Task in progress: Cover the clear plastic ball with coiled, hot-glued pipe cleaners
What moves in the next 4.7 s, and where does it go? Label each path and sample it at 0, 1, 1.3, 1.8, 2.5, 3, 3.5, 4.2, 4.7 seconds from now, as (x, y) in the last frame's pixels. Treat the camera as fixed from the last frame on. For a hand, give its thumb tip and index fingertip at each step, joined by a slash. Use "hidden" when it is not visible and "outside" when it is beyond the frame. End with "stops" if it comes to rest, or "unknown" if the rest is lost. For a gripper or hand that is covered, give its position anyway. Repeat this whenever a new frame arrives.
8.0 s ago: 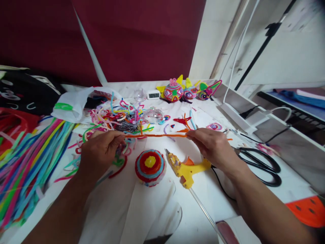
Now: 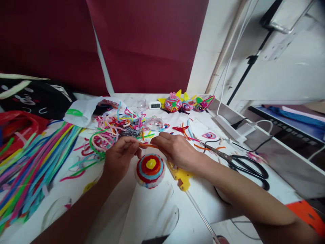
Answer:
orange pipe cleaner: (150, 146) (178, 152) (184, 156) stops
clear plastic ball with coiled pipe cleaners: (150, 169) (152, 168) (151, 168) (152, 168) (149, 150) (149, 145) (147, 152) (149, 154) (149, 155)
yellow hot glue gun: (181, 176) (181, 176) (181, 176) (181, 175) (184, 171) (200, 163) (192, 171) stops
left hand: (140, 144)/(138, 145) (155, 174)/(148, 151) (151, 187)/(146, 155) (155, 183)/(152, 150) (150, 166)/(143, 133) (154, 148)/(145, 134) (156, 155)/(149, 139) (158, 158)/(149, 142) (158, 159)/(148, 143)
right hand: (156, 146)/(152, 148) (170, 141)/(165, 138) (184, 158)/(178, 157) (193, 176)/(179, 164) (195, 175)/(183, 167) (196, 178)/(188, 164) (188, 189)/(177, 166) (187, 188)/(180, 171) (189, 187)/(180, 168)

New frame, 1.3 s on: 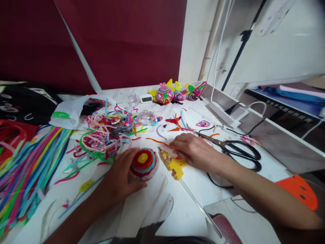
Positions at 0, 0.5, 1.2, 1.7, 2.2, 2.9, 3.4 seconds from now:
clear plastic ball with coiled pipe cleaners: (144, 163) (145, 163) (135, 147) (136, 141) (135, 148) (136, 150) (137, 151)
yellow hot glue gun: (175, 165) (174, 166) (176, 162) (185, 154) (180, 163) (181, 166) (179, 164)
left hand: (145, 181)/(138, 150) (148, 177)/(144, 146) (141, 161)/(128, 130) (141, 144)/(133, 130) (144, 151)/(138, 135) (147, 153)/(138, 137) (147, 154)/(138, 138)
right hand: (175, 150)/(169, 149) (186, 166)/(173, 155) (187, 165)/(175, 158) (181, 169)/(174, 156) (176, 180)/(166, 159) (177, 179)/(170, 163) (177, 178)/(168, 161)

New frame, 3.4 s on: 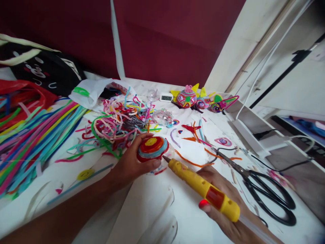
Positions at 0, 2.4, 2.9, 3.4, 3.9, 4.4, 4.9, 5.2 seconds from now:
yellow hot glue gun: (203, 188) hidden (208, 179) (208, 177) (210, 179) (210, 184) (210, 181) (208, 187)
left hand: (163, 161)/(154, 138) (163, 162)/(153, 137) (162, 163)/(153, 136) (162, 165)/(154, 136) (161, 168)/(154, 136) (160, 165)/(153, 135) stops

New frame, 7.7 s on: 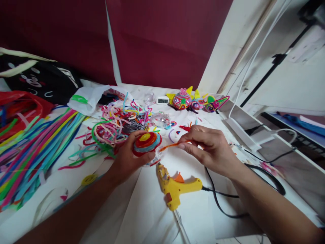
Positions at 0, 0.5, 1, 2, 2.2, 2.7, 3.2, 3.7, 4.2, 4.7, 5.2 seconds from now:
orange pipe cleaner: (185, 142) (180, 145) (177, 146) (173, 155) (173, 156) (172, 157) (177, 155) (180, 153) stops
clear plastic ball with coiled pipe cleaners: (148, 146) (150, 149) (151, 150) (152, 152) (152, 152) (151, 154) (151, 154) (153, 157) (153, 158) (154, 160) (156, 163)
left hand: (156, 152)/(147, 135) (158, 156)/(149, 136) (158, 157)/(149, 136) (160, 160)/(152, 138) (160, 160)/(151, 138) (157, 161)/(151, 138) (158, 162)/(152, 139) (155, 165)/(154, 140) (154, 167)/(154, 139) (152, 170)/(155, 140) (153, 174)/(156, 141)
right hand: (179, 145)/(179, 147) (177, 147)/(177, 148) (175, 150)/(176, 150) (169, 154)/(171, 160) (168, 154)/(173, 163) (166, 158)/(169, 164) (169, 157)/(169, 163) (170, 158)/(171, 161) (168, 158)/(169, 160) (168, 159)/(172, 160) (169, 162)/(174, 162)

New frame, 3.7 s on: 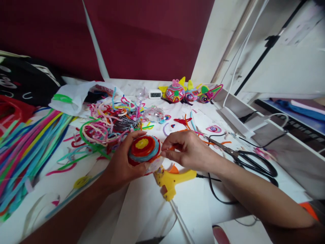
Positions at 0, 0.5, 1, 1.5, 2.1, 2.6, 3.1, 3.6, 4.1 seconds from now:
orange pipe cleaner: (174, 146) (174, 146) (174, 146) (173, 148) (170, 147) (170, 147) (173, 155) stops
clear plastic ball with coiled pipe cleaners: (146, 153) (146, 154) (147, 156) (149, 159) (149, 160) (147, 158) stops
left hand: (149, 161)/(146, 135) (148, 164)/(146, 134) (146, 167)/(147, 136) (146, 170)/(148, 136) (147, 172)/(149, 136) (144, 170)/(145, 131) (148, 174)/(143, 131) (148, 174)/(146, 134) (146, 171)/(150, 136)
right hand: (163, 153)/(165, 156) (162, 153)/(162, 155) (162, 154)/(165, 155) (162, 157)/(168, 156) (162, 161)/(168, 154) (159, 157)/(165, 142) (160, 151)/(161, 136) (160, 149)/(162, 135) (161, 148)/(163, 134)

